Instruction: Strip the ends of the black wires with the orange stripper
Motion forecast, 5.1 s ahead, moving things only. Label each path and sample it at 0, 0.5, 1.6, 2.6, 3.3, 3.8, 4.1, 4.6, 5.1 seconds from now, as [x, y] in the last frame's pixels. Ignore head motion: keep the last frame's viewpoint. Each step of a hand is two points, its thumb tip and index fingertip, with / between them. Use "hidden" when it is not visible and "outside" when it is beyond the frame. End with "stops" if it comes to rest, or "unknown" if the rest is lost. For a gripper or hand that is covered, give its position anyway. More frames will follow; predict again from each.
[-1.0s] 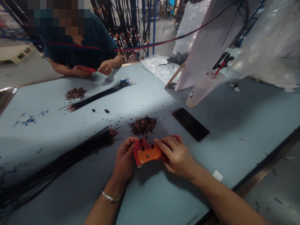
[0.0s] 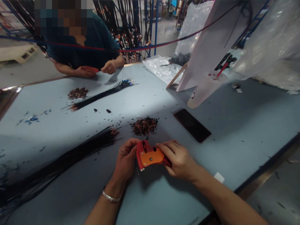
orange and red wire stripper: [152, 157] [158, 154] [161, 149] stops
short black wire: [136, 146] [136, 141] [142, 142] stops
right hand: [163, 158]/[156, 145] [164, 162]/[157, 150] [168, 168]/[156, 159] [167, 168]/[157, 161] [165, 165]/[160, 163] stops

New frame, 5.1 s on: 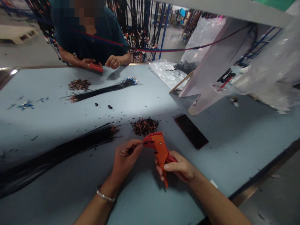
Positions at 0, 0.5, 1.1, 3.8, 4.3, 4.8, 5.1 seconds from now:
orange and red wire stripper: [162, 153] [162, 152] [162, 152] [145, 147] [145, 145] [154, 138] [157, 143]
short black wire: [142, 144] [142, 143] [142, 143] [134, 153] [134, 150] [137, 138] [137, 138]
left hand: [142, 145]/[144, 147] [142, 144]/[143, 147] [141, 145]/[144, 146] [144, 147]/[136, 156] [144, 146]/[144, 145] [136, 139]/[139, 139] [138, 140]/[138, 142]
right hand: [165, 168]/[157, 165] [162, 166]/[158, 165] [161, 166]/[160, 167] [154, 153]/[149, 145] [153, 152]/[150, 147] [154, 151]/[152, 144] [159, 154]/[152, 152]

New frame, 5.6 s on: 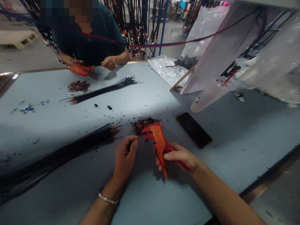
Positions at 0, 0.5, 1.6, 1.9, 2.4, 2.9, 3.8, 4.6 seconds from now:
orange and red wire stripper: [160, 144] [159, 147] [161, 149] [160, 149] [160, 148] [160, 148] [159, 147] [165, 139]
right hand: [164, 157]/[156, 153] [165, 162]/[156, 158] [166, 165]/[156, 159] [164, 164]/[156, 160] [161, 162]/[156, 159] [162, 162]/[156, 159] [160, 160]/[160, 161] [164, 151]/[163, 152]

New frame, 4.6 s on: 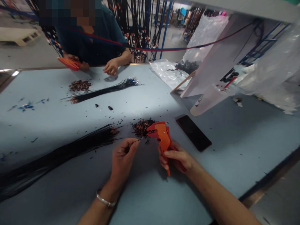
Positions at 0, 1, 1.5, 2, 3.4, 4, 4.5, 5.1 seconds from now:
orange and red wire stripper: [165, 141] [149, 158] [146, 156] [145, 151] [161, 141] [159, 148] [159, 149] [160, 151]
short black wire: [138, 140] [132, 149] [130, 154] [131, 156] [136, 139] [137, 139] [140, 141] [140, 142]
left hand: [138, 142]/[139, 145] [144, 145]/[142, 146] [146, 149]/[144, 148] [148, 149]/[146, 147] [136, 140]/[137, 141] [136, 141]/[137, 143] [139, 143]/[141, 143] [140, 144]/[141, 146]
right hand: [164, 154]/[163, 155] [158, 162]/[151, 147] [156, 160]/[151, 145] [156, 156]/[149, 142] [162, 154]/[155, 150] [163, 163]/[154, 159] [164, 164]/[155, 159] [163, 165]/[156, 161]

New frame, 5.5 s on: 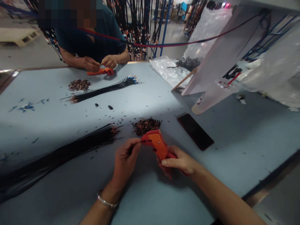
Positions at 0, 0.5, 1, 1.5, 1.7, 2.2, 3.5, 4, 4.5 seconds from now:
orange and red wire stripper: [161, 149] [160, 149] [160, 147] [161, 145] [166, 139] [162, 144] [147, 152] [147, 151] [147, 150]
short black wire: [140, 142] [140, 141] [140, 140] [142, 140] [140, 140] [139, 140] [135, 156] stops
left hand: [140, 143]/[142, 144] [140, 142]/[142, 144] [140, 142]/[142, 143] [141, 142]/[143, 145] [139, 141]/[140, 144] [138, 141]/[138, 145] [149, 147]/[149, 146] [149, 150]/[148, 148] [147, 151]/[146, 150]
right hand: [161, 164]/[160, 162] [159, 162]/[164, 166] [159, 159]/[161, 161] [160, 156]/[164, 160] [166, 150]/[167, 153] [163, 158]/[158, 155] [157, 155]/[151, 143] [156, 154]/[151, 145] [157, 154]/[152, 148]

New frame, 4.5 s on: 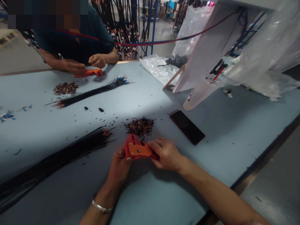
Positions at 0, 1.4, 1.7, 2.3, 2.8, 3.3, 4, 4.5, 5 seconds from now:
orange and red wire stripper: [141, 150] [150, 149] [148, 158] [149, 160] [149, 156] [148, 145] [161, 153] [165, 147] [157, 146]
short black wire: [128, 156] hidden [123, 138] [125, 137] [123, 137] [121, 137] [124, 136] [126, 137] [125, 137]
right hand: [152, 153]/[147, 148] [156, 163]/[148, 161] [153, 169]/[143, 171] [154, 165]/[143, 172] [156, 162]/[144, 167] [152, 152]/[141, 157] [165, 158]/[154, 163] [170, 152]/[159, 157] [161, 148]/[151, 153]

